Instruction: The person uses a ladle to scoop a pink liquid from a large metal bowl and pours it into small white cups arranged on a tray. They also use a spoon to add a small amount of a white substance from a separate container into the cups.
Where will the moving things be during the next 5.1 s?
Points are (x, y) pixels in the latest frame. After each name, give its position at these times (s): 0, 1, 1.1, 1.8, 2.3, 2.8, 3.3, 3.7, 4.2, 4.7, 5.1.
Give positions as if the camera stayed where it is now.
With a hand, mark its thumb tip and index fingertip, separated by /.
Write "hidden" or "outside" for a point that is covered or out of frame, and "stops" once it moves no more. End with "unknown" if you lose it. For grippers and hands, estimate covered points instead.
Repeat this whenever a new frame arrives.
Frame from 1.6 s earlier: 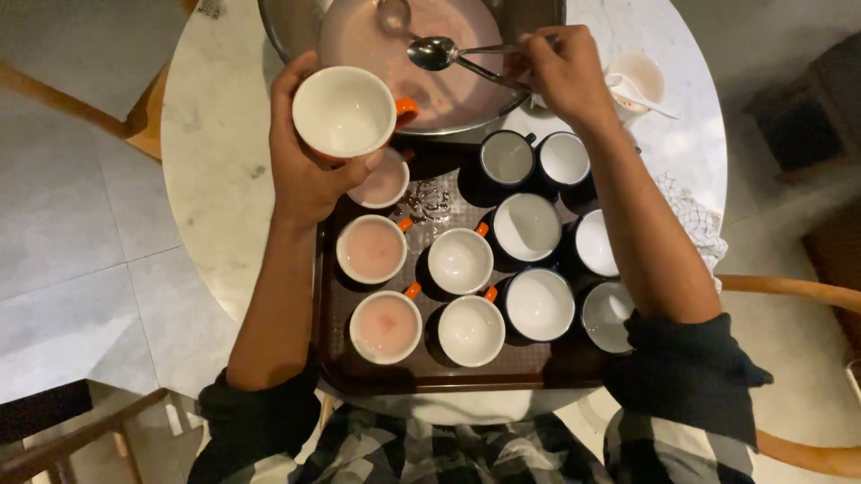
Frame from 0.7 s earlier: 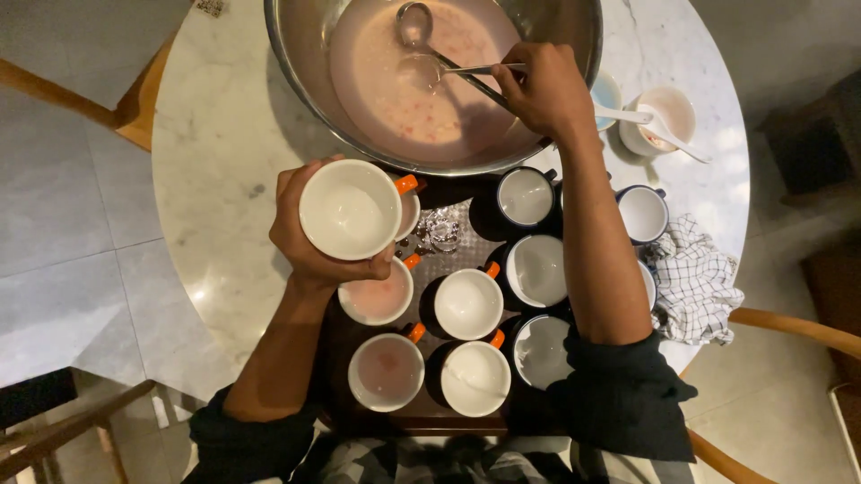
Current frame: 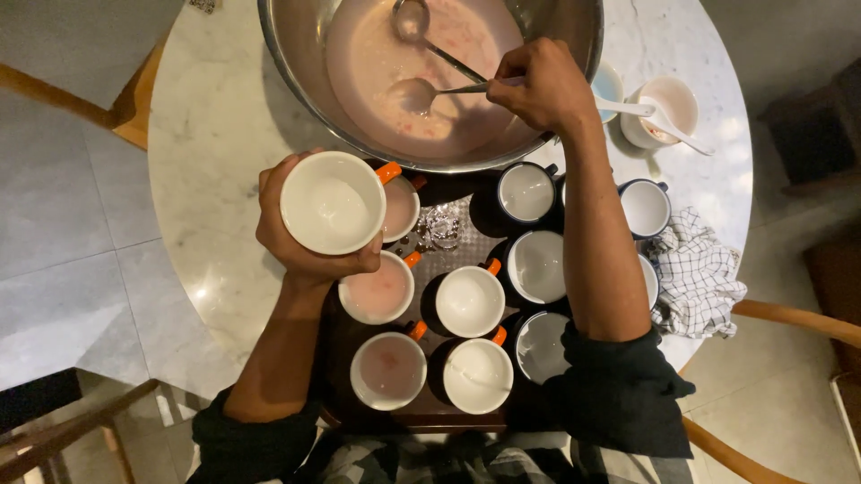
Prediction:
white cup with orange handle: (332, 203) (344, 205) (350, 206) (371, 206) (368, 211) (367, 210) stops
metal serving spoon: (460, 90) (446, 107) (445, 105) (470, 79) (470, 153) (457, 177) (483, 101) (460, 63) (432, 57) (423, 73) (422, 75)
left hand: (378, 229)/(301, 162) (393, 240)/(307, 164) (395, 239)/(318, 165) (409, 232)/(335, 169) (409, 240)/(336, 172) (405, 244)/(335, 170) (403, 228)/(328, 167) stops
right hand: (500, 90)/(507, 97) (481, 80)/(485, 107) (479, 76)/(495, 107) (538, 44)/(575, 69) (536, 107)/(551, 146) (533, 162)/(533, 180) (588, 78)/(587, 127) (499, 37)/(499, 74) (462, 34)/(469, 72) (451, 55)/(461, 83) (449, 58)/(456, 85)

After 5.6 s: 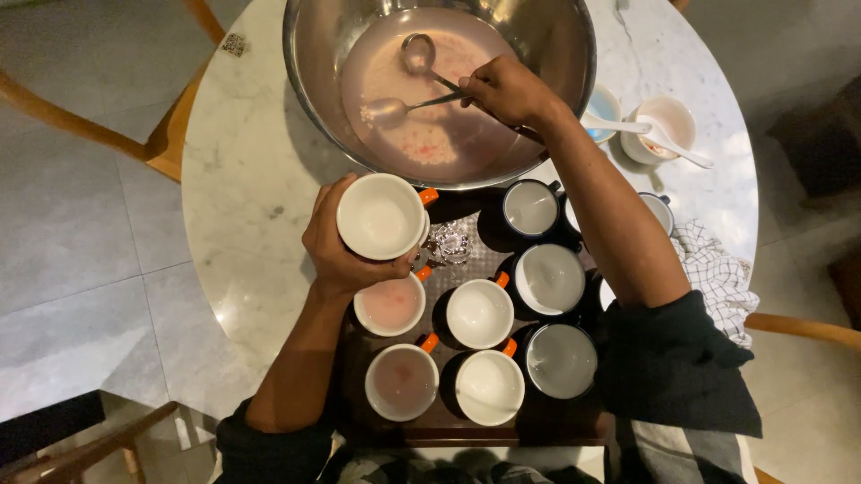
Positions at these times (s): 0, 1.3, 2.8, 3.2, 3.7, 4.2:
white cup with orange handle: (379, 216) (382, 222) (427, 262) (441, 283) (432, 266) (414, 244)
metal serving spoon: (430, 102) (423, 109) (559, 207) (539, 255) (514, 272) (496, 277)
left hand: (413, 239)/(350, 183) (412, 246)/(356, 185) (453, 307)/(402, 212) (467, 324)/(424, 228) (459, 311)/(413, 220) (446, 287)/(389, 200)
right hand: (458, 81)/(463, 106) (454, 83)/(464, 113) (656, 184)/(650, 231) (623, 237)/(614, 271) (589, 292)/(592, 290) (562, 304)/(565, 289)

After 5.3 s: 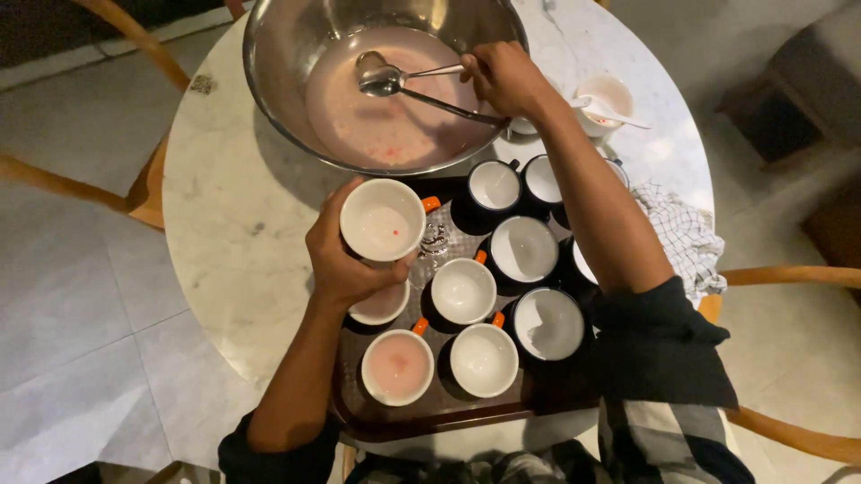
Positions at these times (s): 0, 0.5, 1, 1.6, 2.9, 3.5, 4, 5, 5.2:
white cup with orange handle: (382, 221) (364, 223) (375, 222) (374, 221) (364, 219) (376, 226) (376, 226) (371, 219) (371, 217)
metal serving spoon: (421, 74) (411, 81) (412, 91) (411, 96) (439, 126) (454, 179) (457, 187) (448, 218) (443, 204)
left hand: (407, 248)/(356, 181) (387, 253)/(339, 184) (399, 249)/(351, 184) (401, 250)/(350, 184) (396, 245)/(332, 184) (408, 255)/(348, 190) (407, 250)/(348, 189) (404, 243)/(346, 186) (401, 244)/(344, 185)
right hand: (459, 55)/(466, 83) (442, 60)/(457, 88) (441, 69)/(458, 93) (443, 72)/(466, 95) (489, 84)/(541, 106) (503, 147)/(549, 166) (510, 163)/(543, 172) (494, 219)/(549, 222) (505, 199)/(536, 200)

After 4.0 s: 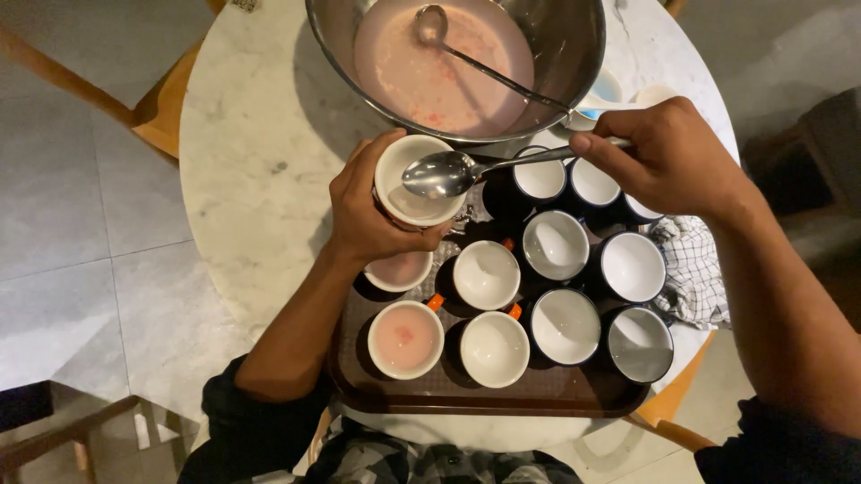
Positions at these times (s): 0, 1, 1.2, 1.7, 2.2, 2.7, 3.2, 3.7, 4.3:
metal serving spoon: (511, 161) (499, 190) (497, 174) (493, 47) (445, 24) (437, 42) (434, 59) (437, 70) (441, 75)
right hand: (578, 145)/(607, 163) (552, 200)/(609, 215) (569, 181)/(598, 189) (547, 34)/(575, 68) (488, 12)/(485, 38) (471, 29)/(478, 56) (471, 44)/(482, 64) (476, 50)/(495, 70) (484, 60)/(502, 77)

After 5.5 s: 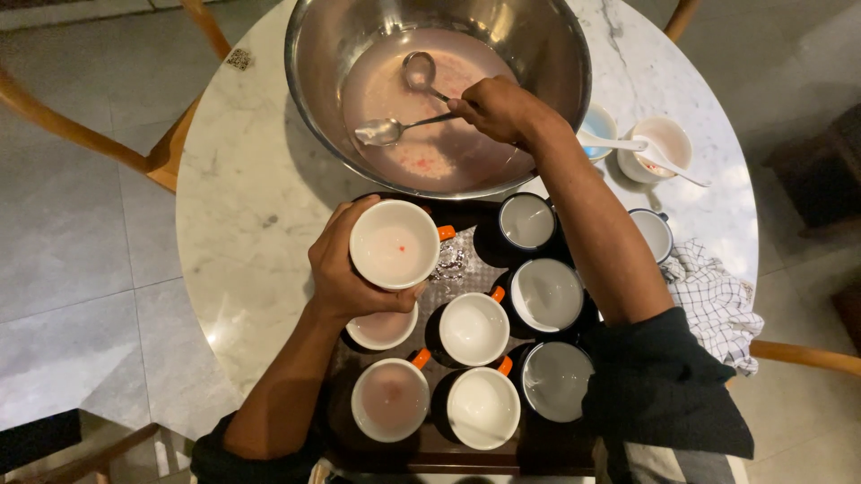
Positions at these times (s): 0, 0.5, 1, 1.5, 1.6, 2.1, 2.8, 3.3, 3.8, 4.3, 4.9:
white cup with orange handle: (394, 245) (394, 246) (390, 245) (393, 248) (397, 250) (412, 263) (416, 268) (414, 266) (410, 261) stops
metal serving spoon: (421, 122) (421, 123) (414, 113) (446, 98) (460, 100) (510, 192) (502, 247) (494, 260) (509, 229) (517, 98) (467, 111)
left hand: (418, 275)/(373, 205) (420, 278)/(373, 204) (414, 277)/(369, 203) (416, 281)/(369, 205) (421, 285)/(372, 206) (438, 304)/(391, 221) (444, 305)/(396, 224) (444, 304)/(396, 223) (438, 298)/(390, 218) (435, 298)/(386, 218) (434, 292)/(385, 212)
right hand: (450, 103)/(484, 123) (449, 103)/(479, 125) (450, 95)/(485, 114) (502, 72)/(543, 100) (528, 67)/(575, 101) (589, 170)/(629, 202) (568, 240)/(609, 259) (557, 270)/(598, 275) (602, 246)/(631, 243) (568, 72)/(573, 106) (505, 68)/(518, 107)

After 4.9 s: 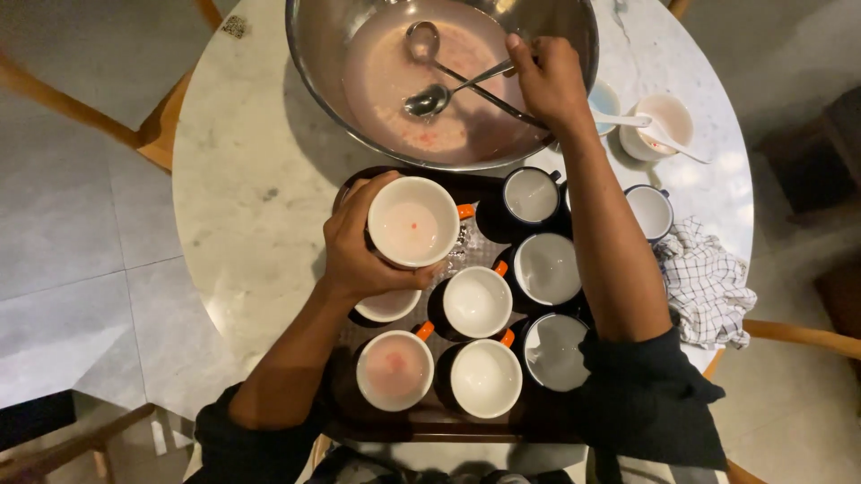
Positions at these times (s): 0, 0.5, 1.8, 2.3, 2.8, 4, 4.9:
white cup with orange handle: (413, 223) (393, 212) (416, 231) (418, 232) (417, 231) (407, 221) (414, 238)
metal serving spoon: (471, 82) (471, 87) (434, 101) (432, 104) (433, 109) (493, 93) (509, 199)
left hand: (439, 261)/(391, 179) (423, 248)/(365, 169) (441, 266)/(397, 186) (442, 269)/(399, 187) (441, 265)/(397, 187) (430, 259)/(384, 177) (438, 278)/(395, 191)
right hand: (510, 37)/(523, 78) (513, 36)/(519, 79) (469, 82)/(478, 108) (477, 77)/(476, 106) (486, 62)/(490, 103) (590, 21)/(599, 68) (612, 144)/(616, 186)

